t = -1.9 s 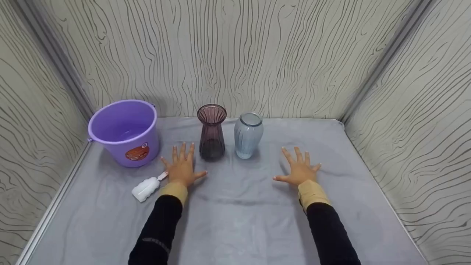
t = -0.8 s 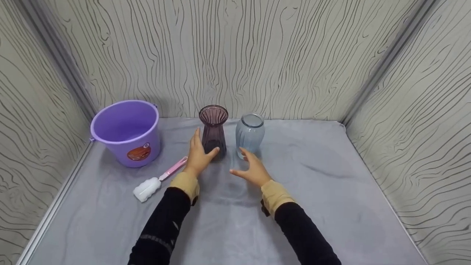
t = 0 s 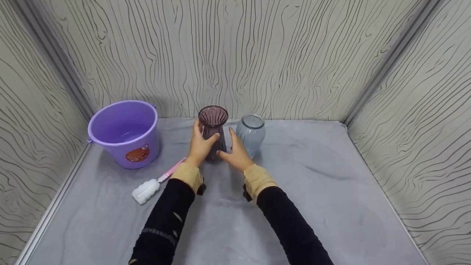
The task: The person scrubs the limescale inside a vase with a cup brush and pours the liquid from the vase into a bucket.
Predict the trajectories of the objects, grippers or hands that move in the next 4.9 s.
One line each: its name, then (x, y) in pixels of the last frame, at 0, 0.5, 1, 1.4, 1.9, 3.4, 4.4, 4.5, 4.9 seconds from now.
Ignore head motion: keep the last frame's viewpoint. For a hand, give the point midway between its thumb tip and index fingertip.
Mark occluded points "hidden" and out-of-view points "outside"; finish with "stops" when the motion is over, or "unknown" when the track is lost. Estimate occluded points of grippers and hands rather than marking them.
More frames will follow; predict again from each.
purple ribbed glass vase: (214, 135) (214, 134) (215, 136) (216, 138) (216, 142) (240, 169) stops
left hand: (214, 132) (215, 132) (216, 135) (220, 136) (218, 143) (246, 168) stops
right hand: (230, 145) (229, 138) (225, 143) (227, 146) (224, 150) (240, 175) stops

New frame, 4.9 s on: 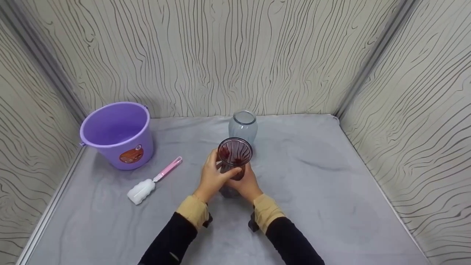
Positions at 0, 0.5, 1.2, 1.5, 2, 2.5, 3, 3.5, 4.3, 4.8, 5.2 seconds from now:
white sponge cup brush with pink handle: (155, 180) (155, 180) (155, 180) (155, 180) (155, 180) (155, 180) (154, 178) (153, 173) (175, 154) (179, 142) (189, 144)
left hand: (240, 165) (237, 167) (203, 168) (193, 170) (181, 169) (179, 169) (175, 170) (173, 162) (187, 148) (177, 141) (179, 151)

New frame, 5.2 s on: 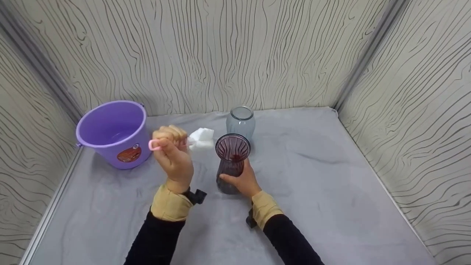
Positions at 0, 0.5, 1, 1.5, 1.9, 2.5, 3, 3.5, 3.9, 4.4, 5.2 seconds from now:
white sponge cup brush with pink handle: (185, 142) (206, 145) (207, 144) (210, 145) (213, 144) (215, 145) (215, 143) (218, 143) (223, 143) (229, 146) (232, 153)
left hand: (176, 149) (200, 150) (205, 145) (206, 144) (210, 144) (214, 144) (211, 132) (219, 135) (227, 137) (239, 139) (246, 147)

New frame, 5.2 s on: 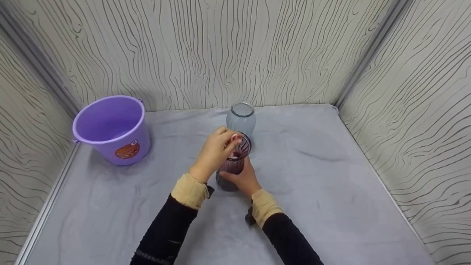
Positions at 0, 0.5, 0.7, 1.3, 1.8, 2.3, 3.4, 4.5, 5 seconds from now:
white sponge cup brush with pink handle: (233, 151) (233, 157) (232, 157) (234, 159) (234, 162) stops
left hand: (246, 145) (245, 151) (245, 151) (245, 153) (246, 154) stops

